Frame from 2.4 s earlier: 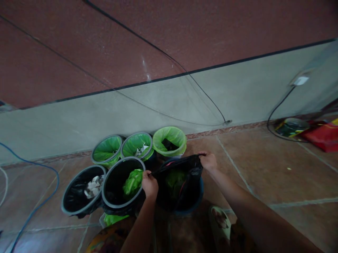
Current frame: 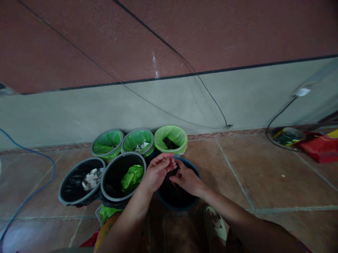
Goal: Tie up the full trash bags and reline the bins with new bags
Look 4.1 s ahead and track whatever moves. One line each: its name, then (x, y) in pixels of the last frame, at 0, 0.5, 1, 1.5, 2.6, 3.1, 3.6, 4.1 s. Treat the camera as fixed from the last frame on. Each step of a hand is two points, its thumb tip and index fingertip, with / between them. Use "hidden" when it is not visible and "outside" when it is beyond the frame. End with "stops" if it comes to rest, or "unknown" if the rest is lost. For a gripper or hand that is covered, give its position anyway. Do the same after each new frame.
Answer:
left hand: (170, 161)/(172, 156) (166, 168)/(173, 161) (170, 164)/(172, 168) (175, 168)/(177, 174) (177, 171)/(178, 173) (175, 177)/(181, 179) (175, 173)/(179, 173) (172, 172)/(175, 173)
right hand: (171, 178)/(171, 162) (174, 167)/(174, 172) (189, 157)/(186, 156) (175, 169)/(175, 173) (179, 174)/(180, 181) (181, 171)/(177, 175) (180, 173)/(176, 175) (178, 169)/(179, 173)

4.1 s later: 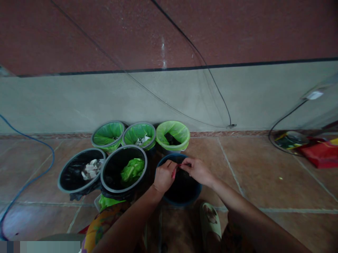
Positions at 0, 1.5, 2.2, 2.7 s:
right hand: (180, 165)/(181, 170) (190, 152)/(188, 152) (176, 172)/(174, 162) (179, 170)/(175, 171)

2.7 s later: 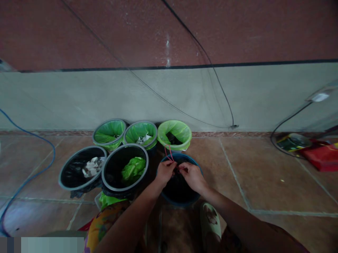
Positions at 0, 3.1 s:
left hand: (177, 163)/(177, 168) (176, 175)/(179, 175)
right hand: (181, 170)/(177, 171) (182, 182)/(180, 170)

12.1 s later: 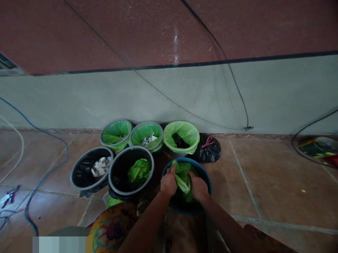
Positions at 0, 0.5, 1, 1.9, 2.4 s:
green plastic bin liner: (183, 179) (184, 183) (185, 188) (187, 184) (186, 183)
left hand: (174, 179)/(174, 166) (178, 187)/(180, 187) (160, 181)/(162, 179) (168, 165)/(169, 165) (168, 161)/(170, 163)
right hand: (191, 181)/(188, 173) (194, 179)/(190, 180) unknown

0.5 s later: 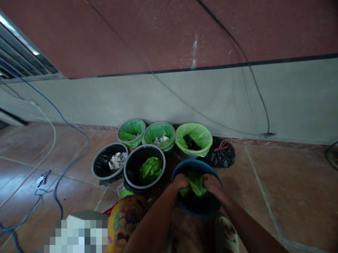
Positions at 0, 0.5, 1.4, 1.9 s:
left hand: (188, 187)/(190, 188) (172, 179)/(174, 177) (180, 165)/(181, 165) (180, 161)/(182, 163)

